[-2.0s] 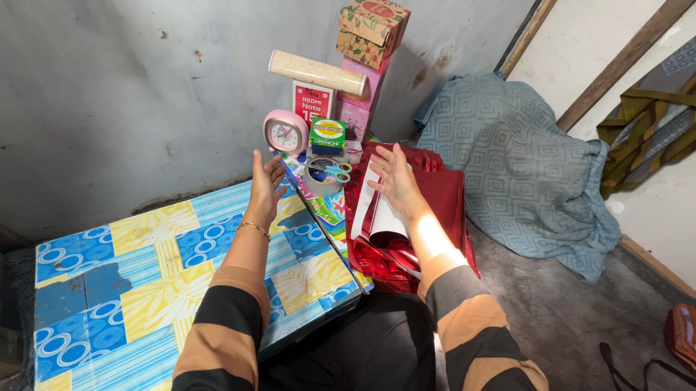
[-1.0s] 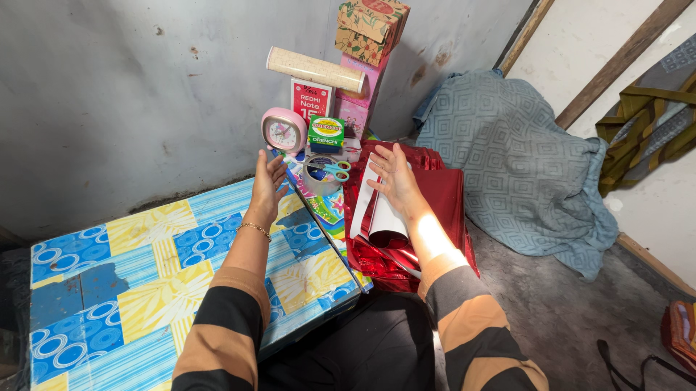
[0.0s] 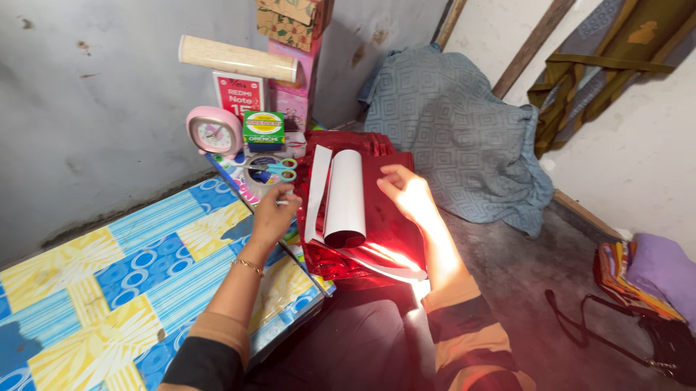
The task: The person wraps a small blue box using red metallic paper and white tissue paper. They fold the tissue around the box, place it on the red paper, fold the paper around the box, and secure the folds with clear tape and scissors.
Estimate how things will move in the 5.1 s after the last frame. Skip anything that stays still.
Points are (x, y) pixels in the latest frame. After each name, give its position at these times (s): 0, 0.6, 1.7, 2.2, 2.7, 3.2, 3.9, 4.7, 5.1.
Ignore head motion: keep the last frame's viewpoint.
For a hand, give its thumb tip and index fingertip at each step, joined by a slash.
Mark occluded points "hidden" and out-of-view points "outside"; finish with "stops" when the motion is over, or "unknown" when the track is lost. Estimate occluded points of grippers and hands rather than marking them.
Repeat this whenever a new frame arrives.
curled red foil sheet with white back: (346, 198) (346, 198) (350, 199) (391, 202) (386, 204) (342, 194) (263, 222) (200, 296) (209, 292)
large folded red foil sheet: (376, 212) (376, 212) (376, 212) (365, 222) (366, 222) (382, 205) stops
left hand: (299, 200)/(292, 188) (339, 222)/(312, 208) (337, 221)/(326, 212) (319, 242)/(304, 221) (318, 236)/(305, 215) (339, 229)/(323, 207) (226, 262)/(214, 239) (152, 337)/(156, 304) (159, 344)/(160, 313)
right hand: (381, 183)/(384, 170) (393, 225)/(412, 196) (360, 223)/(371, 186) (426, 216)/(424, 212) (422, 219)/(423, 213) (389, 225)/(386, 214) (286, 248)/(308, 197) (216, 305)/(213, 260) (230, 296)/(235, 257)

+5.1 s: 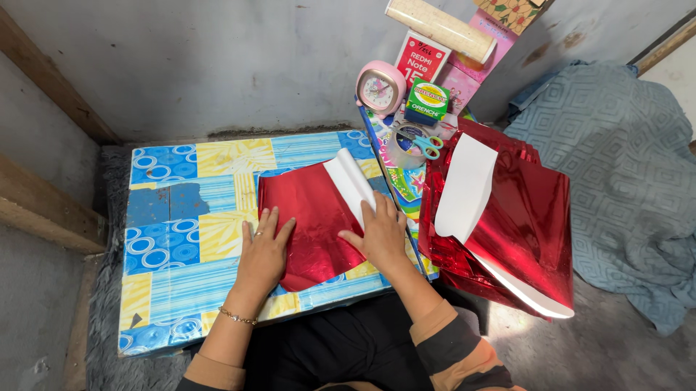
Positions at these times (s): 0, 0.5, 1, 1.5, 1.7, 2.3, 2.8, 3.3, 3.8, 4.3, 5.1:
curled red foil sheet with white back: (314, 220) (323, 220) (310, 227) (312, 219) (293, 222) (226, 233) (306, 247) (285, 235) (295, 212) (304, 200) (288, 229)
left hand: (282, 243)/(291, 219) (291, 267)/(276, 226) (237, 296)/(258, 254) (216, 248)/(216, 242) (195, 231)/(191, 232) (182, 215)/(205, 188) (235, 197)/(250, 195) (204, 194)/(211, 195) (210, 200)/(207, 204) (228, 213)/(221, 211) (194, 213)/(205, 204)
right hand: (349, 233)/(365, 202) (393, 203)/(399, 196) (394, 208)/(383, 198) (408, 227)/(392, 198) (402, 209)/(394, 200) (321, 202)/(300, 191) (368, 208)/(312, 193) (349, 208)/(339, 201) (371, 188)/(382, 195) (379, 185)/(382, 185) (378, 234)/(368, 236)

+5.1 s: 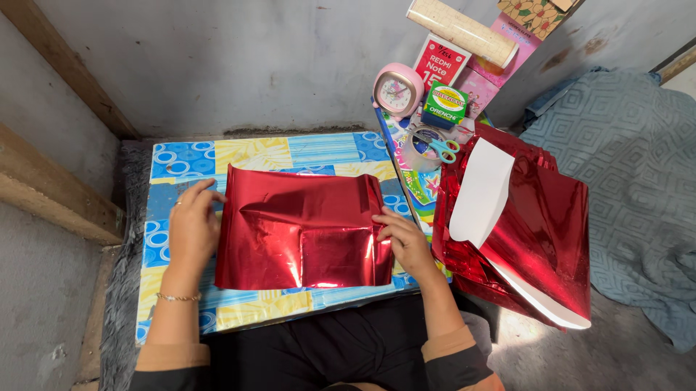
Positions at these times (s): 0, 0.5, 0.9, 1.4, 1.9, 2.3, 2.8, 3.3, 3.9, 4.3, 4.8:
curled red foil sheet with white back: (302, 228) (321, 239) (320, 203) (322, 214) (334, 213) (332, 218) (332, 218) (332, 218) (332, 218) (332, 218) (347, 228)
large folded red foil sheet: (526, 225) (526, 225) (526, 225) (526, 225) (526, 225) (526, 225) (541, 208) (564, 214) (538, 170) stops
small creased red foil sheet with white back: hidden hidden hidden hidden hidden hidden (485, 234) (500, 215) (459, 223) (367, 175) (231, 161)
left hand: (212, 209)/(222, 201) (239, 239)/(256, 222) (233, 225)/(235, 221) (246, 218)/(231, 213) (294, 222)/(283, 199) (356, 230)/(353, 209) (448, 252)/(449, 236) (492, 266)/(502, 258) (436, 218)/(441, 212) (303, 166)/(299, 164) (163, 180)/(164, 177)
right hand: (392, 237)/(382, 239) (404, 214)/(399, 207) (431, 190)/(430, 190) (399, 199)/(404, 198) (404, 214)/(417, 192) (482, 260)/(504, 231) (533, 242)/(532, 246) (579, 239)/(570, 227) (495, 235)/(492, 226) (490, 218)/(490, 210) (410, 225)/(398, 211)

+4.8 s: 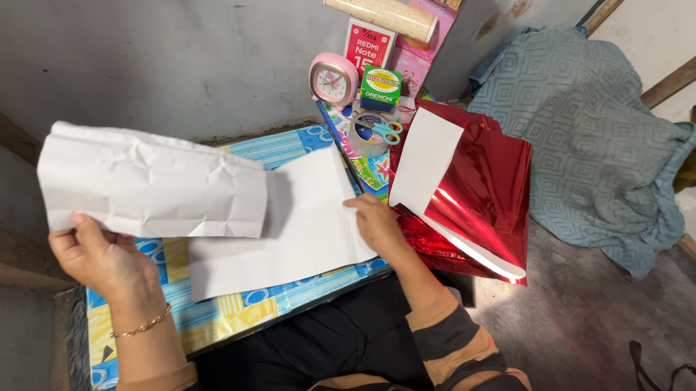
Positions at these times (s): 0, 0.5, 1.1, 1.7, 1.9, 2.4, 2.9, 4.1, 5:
curled red foil sheet with white back: (294, 228) (431, 158) (458, 189) stops
small creased red foil sheet with white back: (154, 182) (194, 194) (227, 199) (267, 235) (268, 230) stops
left hand: (79, 216)/(80, 213) (141, 214)/(125, 210) (184, 213)/(159, 204) (202, 256)/(169, 233) (276, 249)/(258, 214) (261, 236)/(234, 205) (243, 238)/(221, 207) (278, 252)/(258, 208) (235, 239)/(212, 210)
right hand: (358, 212)/(345, 201) (509, 202)/(506, 183) (423, 217)/(425, 196) (318, 211)/(317, 187) (292, 216)/(290, 190) (291, 214)/(302, 180) (292, 207)/(299, 175) (254, 247)/(253, 210) (297, 212)/(311, 174)

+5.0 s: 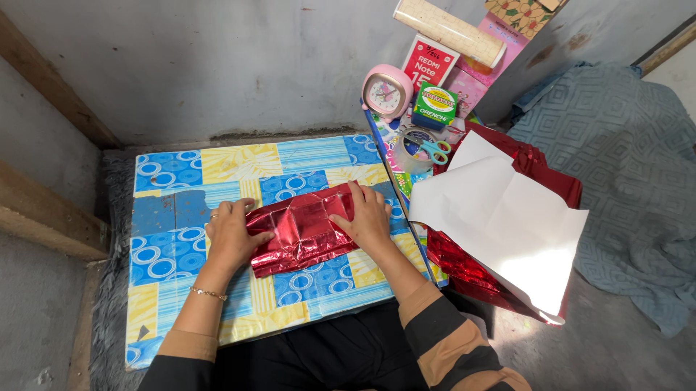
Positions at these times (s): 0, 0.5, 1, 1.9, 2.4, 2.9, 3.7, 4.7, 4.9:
small creased red foil sheet with white back: (304, 228) (301, 194) (306, 224) (307, 215) stops
small blue box: (430, 122) (430, 122) (430, 122) (430, 122) (430, 122) (424, 118) (412, 109) (364, 152) (343, 194)
left hand: (270, 236)/(252, 205) (249, 213)/(244, 204) (255, 278)/(272, 242) (325, 242)/(315, 200) (358, 185)/(357, 162) (408, 122)/(403, 106) (409, 108)/(399, 108) (348, 150)/(350, 147) (327, 190)/(328, 178)
right hand: (332, 219)/(351, 183) (360, 191)/(362, 176) (383, 205)/(363, 194) (391, 145)/(398, 126) (451, 101)/(449, 117) (441, 102)/(440, 116) (460, 100)/(450, 109) (423, 109)/(428, 105) (396, 149)/(399, 132)

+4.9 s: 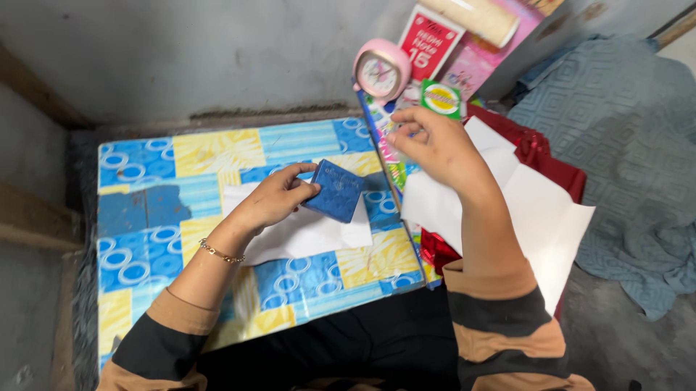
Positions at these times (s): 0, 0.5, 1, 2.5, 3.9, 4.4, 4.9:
small creased red foil sheet with white back: (298, 228) (298, 228) (298, 228) (307, 216) (295, 220) (300, 220) (319, 221)
small blue box: (334, 191) (308, 222) (313, 211) (303, 216) (304, 224) (301, 222) (306, 223)
left hand: (315, 187)/(317, 171) (294, 210)/(301, 205) (260, 199)/(255, 178) (258, 227)/(250, 222) (248, 220)/(236, 189) (251, 227)/(245, 201) (292, 213)/(286, 213)
right hand: (394, 143)/(397, 121) (315, 237)/(316, 191) (326, 206)/(320, 189) (299, 248)/(310, 204) (319, 252)/(303, 221) (307, 250)/(297, 220) (306, 250)/(296, 220)

